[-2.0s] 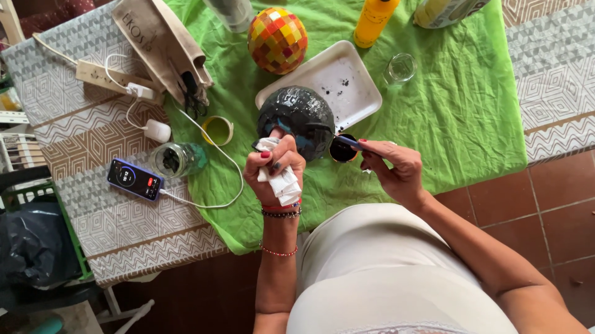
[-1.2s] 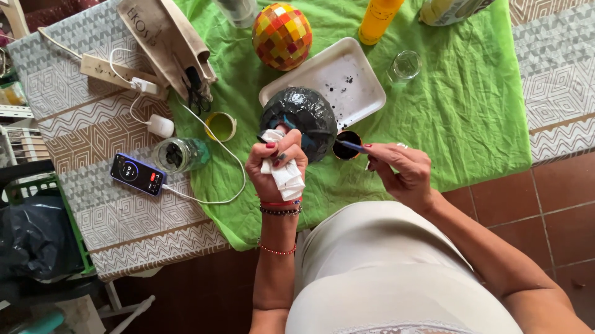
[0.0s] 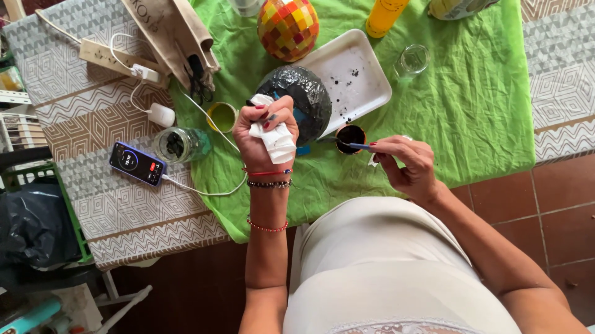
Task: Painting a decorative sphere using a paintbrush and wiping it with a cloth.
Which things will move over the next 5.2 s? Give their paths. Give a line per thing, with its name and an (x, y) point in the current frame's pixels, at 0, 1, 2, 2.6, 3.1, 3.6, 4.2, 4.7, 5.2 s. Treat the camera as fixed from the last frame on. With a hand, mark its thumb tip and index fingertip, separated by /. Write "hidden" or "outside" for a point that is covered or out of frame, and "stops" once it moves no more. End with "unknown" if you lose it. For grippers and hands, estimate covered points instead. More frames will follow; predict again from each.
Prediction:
crumpled white tissue: (275, 136) (272, 141) (270, 144) (269, 143) (268, 145) (267, 149) (268, 150) (271, 151) (274, 151)
blue-handled spoon: (361, 147) (369, 116) (380, 106) (391, 103) (400, 106) (380, 139) (360, 136) (372, 129) (376, 126)
left hand: (264, 113)/(251, 108) (263, 118)/(251, 116) (261, 122)/(250, 114) (259, 119)/(248, 114) (258, 123)/(247, 117) (260, 127)/(248, 118) (260, 128)/(249, 119) (263, 127)/(253, 120) (266, 129)/(255, 121)
right hand: (377, 148)/(370, 148) (387, 124)/(381, 116) (392, 110)/(390, 104) (398, 102)/(398, 100) (419, 101)/(414, 105) (392, 133)/(390, 133) (367, 145)/(360, 142) (376, 128)/(373, 126) (386, 117)/(381, 123)

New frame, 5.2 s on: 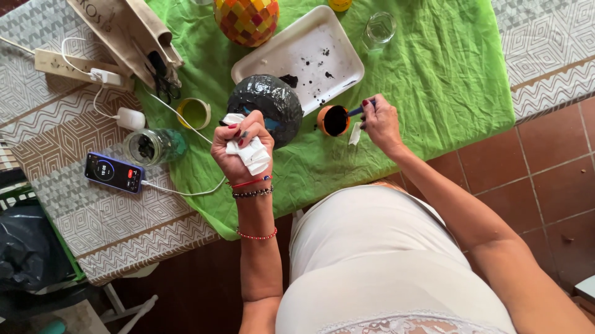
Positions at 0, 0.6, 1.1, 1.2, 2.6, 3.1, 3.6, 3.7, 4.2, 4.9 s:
black-coated sphere: (265, 109) (266, 108) (267, 105) (271, 106) (266, 67) stops
crumpled white tissue: (250, 152) (249, 154) (253, 155) (257, 148) (240, 81) (238, 89) (237, 91) (237, 92) (240, 99) (235, 106)
blue-handled spoon: (357, 110) (348, 118) (365, 111) (367, 100) (310, 61) (313, 63) (316, 72) (316, 74) (319, 79) (329, 73)
left hand: (238, 130)/(226, 123) (239, 131)/(227, 122) (245, 132)/(234, 113) (247, 126)/(238, 110) (235, 55)/(220, 59) (236, 59)/(218, 63) (230, 57)/(213, 61) (230, 58)/(213, 62) (233, 65)/(215, 71) (228, 76)/(213, 83)
right hand: (366, 100)/(362, 107) (364, 109)/(358, 112) (392, 102)/(386, 104) (398, 90)/(391, 92) (331, 54)/(325, 53) (333, 58)/(327, 57) (337, 73)/(330, 69) (337, 75)/(330, 70) (340, 83)/(332, 79) (360, 73)/(351, 70)

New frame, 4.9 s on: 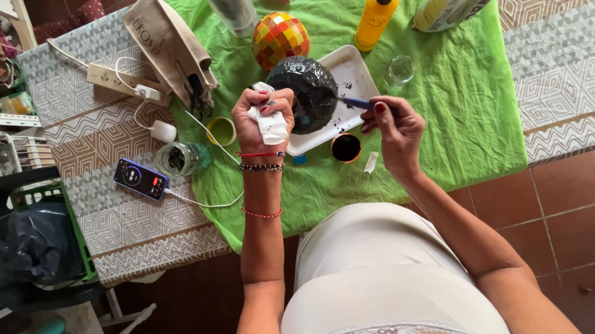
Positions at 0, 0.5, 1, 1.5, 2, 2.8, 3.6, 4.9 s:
black-coated sphere: (301, 93) (298, 98) (297, 97) (294, 98) (293, 97) (292, 101) (287, 104) (294, 101)
crumpled white tissue: (270, 122) (264, 130) (261, 131) (258, 131) (256, 130) (257, 135) (255, 139) (259, 145)
blue-handled spoon: (353, 102) (352, 108) (348, 94) (344, 109) (343, 107) (337, 113) (341, 113) (355, 97)
left hand: (267, 97)/(253, 102) (260, 102)/(249, 110) (255, 104)/(245, 111) (251, 106)/(243, 114) (249, 106)/(242, 118) (247, 111)/(242, 122) (246, 114)/(239, 125) (255, 121)/(244, 127)
right hand: (382, 104)/(373, 101) (381, 108)/(373, 105) (367, 104)/(366, 94) (359, 124)/(357, 113) (351, 125)/(348, 110) (353, 126)/(346, 119) (359, 126)/(351, 117) (358, 108)/(356, 100)

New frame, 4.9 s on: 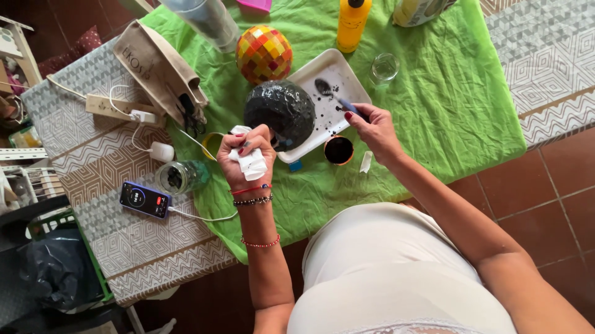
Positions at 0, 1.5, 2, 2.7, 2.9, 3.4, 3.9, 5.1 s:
black-coated sphere: (280, 114) (275, 122) (274, 123) (274, 127) (275, 129) stops
crumpled white tissue: (250, 161) (256, 158) (254, 160) (255, 158) (257, 160) (256, 161) (258, 161) (258, 149)
blue-handled spoon: (343, 102) (318, 153) (321, 146) (360, 152) (353, 156) (354, 148) (362, 149) (348, 130)
right hand: (347, 112)/(345, 105) (327, 162)/(319, 153) (327, 157)/(320, 146) (369, 159)/(364, 152) (360, 160)/(356, 156) (361, 155)/(361, 155) (369, 142)/(366, 144) (371, 120)/(364, 118)

